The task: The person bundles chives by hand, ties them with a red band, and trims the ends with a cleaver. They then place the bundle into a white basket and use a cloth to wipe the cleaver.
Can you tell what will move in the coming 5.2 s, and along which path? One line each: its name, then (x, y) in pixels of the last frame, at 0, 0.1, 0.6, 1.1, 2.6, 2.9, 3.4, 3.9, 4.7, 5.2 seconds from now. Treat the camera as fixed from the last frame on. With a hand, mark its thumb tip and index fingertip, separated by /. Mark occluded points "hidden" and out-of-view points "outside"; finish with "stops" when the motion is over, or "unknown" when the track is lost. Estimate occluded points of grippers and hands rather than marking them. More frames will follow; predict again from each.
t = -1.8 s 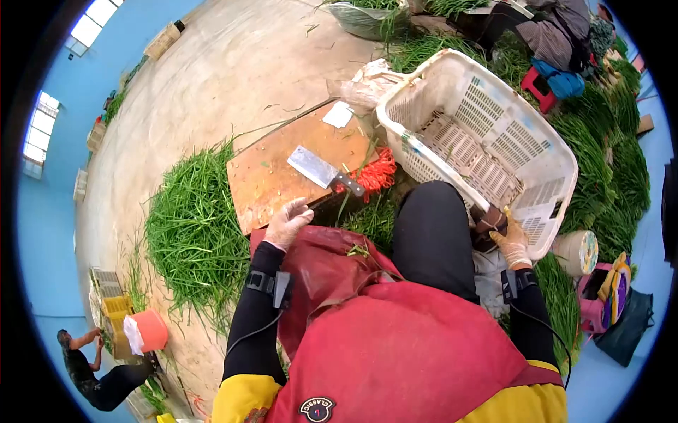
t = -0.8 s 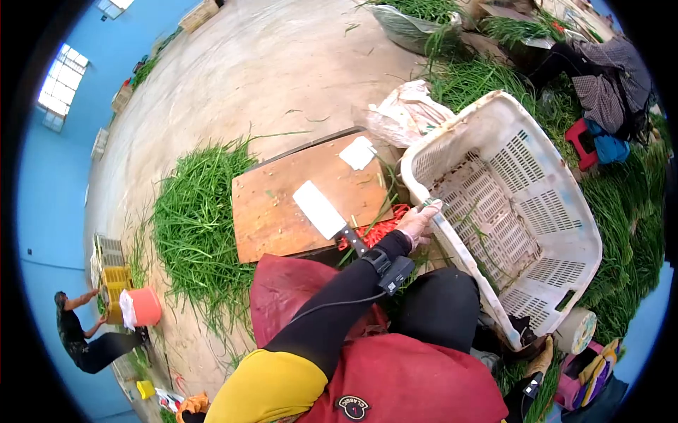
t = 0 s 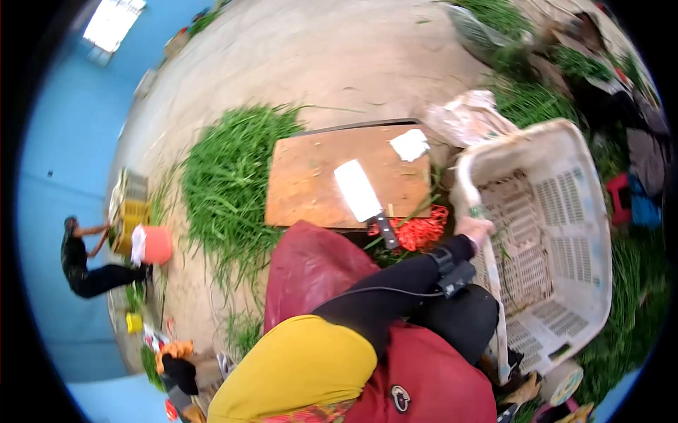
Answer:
white plastic basket: (533, 238) (537, 242) (539, 184) (173, 168) (174, 223) (182, 203) (194, 194) (192, 208) (178, 269) (186, 255)
brown plaid cloth: (516, 383) (512, 385) (521, 358) (410, 270) (186, 278) (184, 264) (261, 273) (260, 275) (206, 370) outside
left hand: (490, 226)/(485, 226) (498, 222)/(493, 221) (445, 217)/(441, 188) (127, 281)/(126, 277) (167, 323)/(165, 318) (164, 309)/(163, 299) (159, 301)/(159, 297) (169, 321)/(167, 319) (180, 352)/(186, 333) (187, 350)/(186, 338)
right hand: (533, 369)/(532, 370) (525, 375)/(525, 377) (546, 343)/(556, 345) (448, 204)/(464, 173) (177, 221)/(178, 219) (190, 214)/(189, 207) (277, 212)/(267, 199) (239, 213)/(245, 190) (190, 365)/(182, 351) outside/(254, 401)

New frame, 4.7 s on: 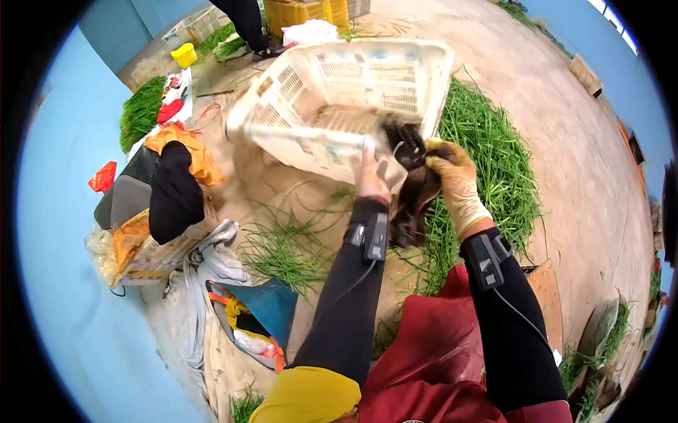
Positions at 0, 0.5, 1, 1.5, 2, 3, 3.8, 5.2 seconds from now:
brown plaid cloth: (413, 180) (515, 262) (529, 316) (559, 332) (593, 329) (539, 332) hidden (361, 72)
left hand: (367, 139)/(361, 139) (344, 150)/(331, 144) (395, 280)/(388, 269) (364, 341)/(359, 331) (506, 328)/(516, 309) (526, 350)/(523, 343) (512, 403)/(496, 389) (405, 44)/(360, 81)
right hand: (428, 155)/(432, 139) (554, 237)/(547, 221) (601, 312)/(593, 288) (620, 341)/(625, 329) (634, 334)/(635, 327) (550, 360)/(556, 348) unknown

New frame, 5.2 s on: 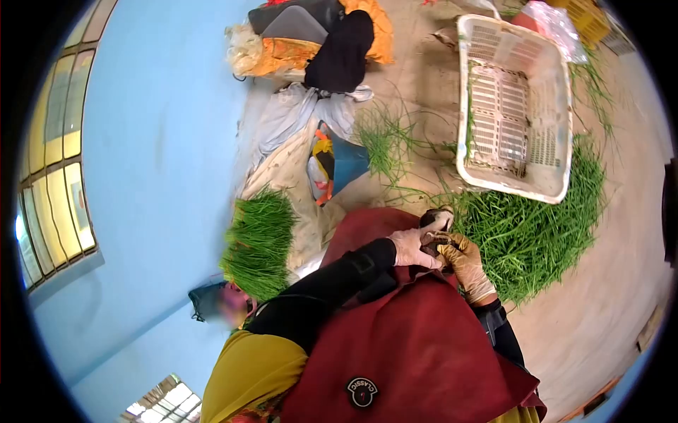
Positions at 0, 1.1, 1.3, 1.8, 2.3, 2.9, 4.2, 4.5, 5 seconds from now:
brown plaid cloth: (434, 235) (375, 194) (382, 192) (379, 176) (376, 172) (366, 174) (334, 173) (342, 191) (344, 195)
left hand: (440, 262)/(445, 223) (376, 212)/(383, 213) (382, 203)/(386, 211) (377, 182)/(382, 189) (375, 174)/(381, 183) (368, 177)/(374, 183) (321, 178)/(335, 171) (319, 189)/(331, 189) (319, 187)/(329, 188)
right hand: (441, 243)/(437, 235) (418, 145)/(418, 137) (424, 117)/(425, 110) (438, 117)/(441, 116) (434, 117)/(442, 112) (364, 145)/(381, 132) (367, 163)/(366, 162) (404, 158)/(404, 159) (413, 147)/(415, 152)

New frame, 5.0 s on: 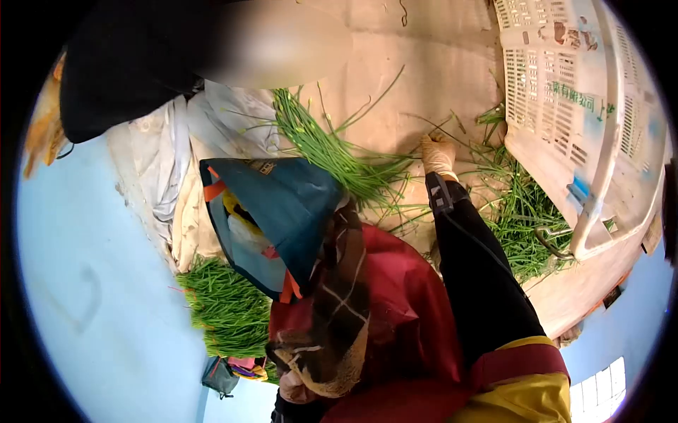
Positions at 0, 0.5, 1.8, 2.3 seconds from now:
brown plaid cloth: (331, 317) (369, 347) outside outside
left hand: (288, 371)/(303, 341) (350, 374)/(358, 342) unknown
right hand: (417, 128)/(420, 135) (352, 324)/(342, 251) outside/(511, 421) unknown

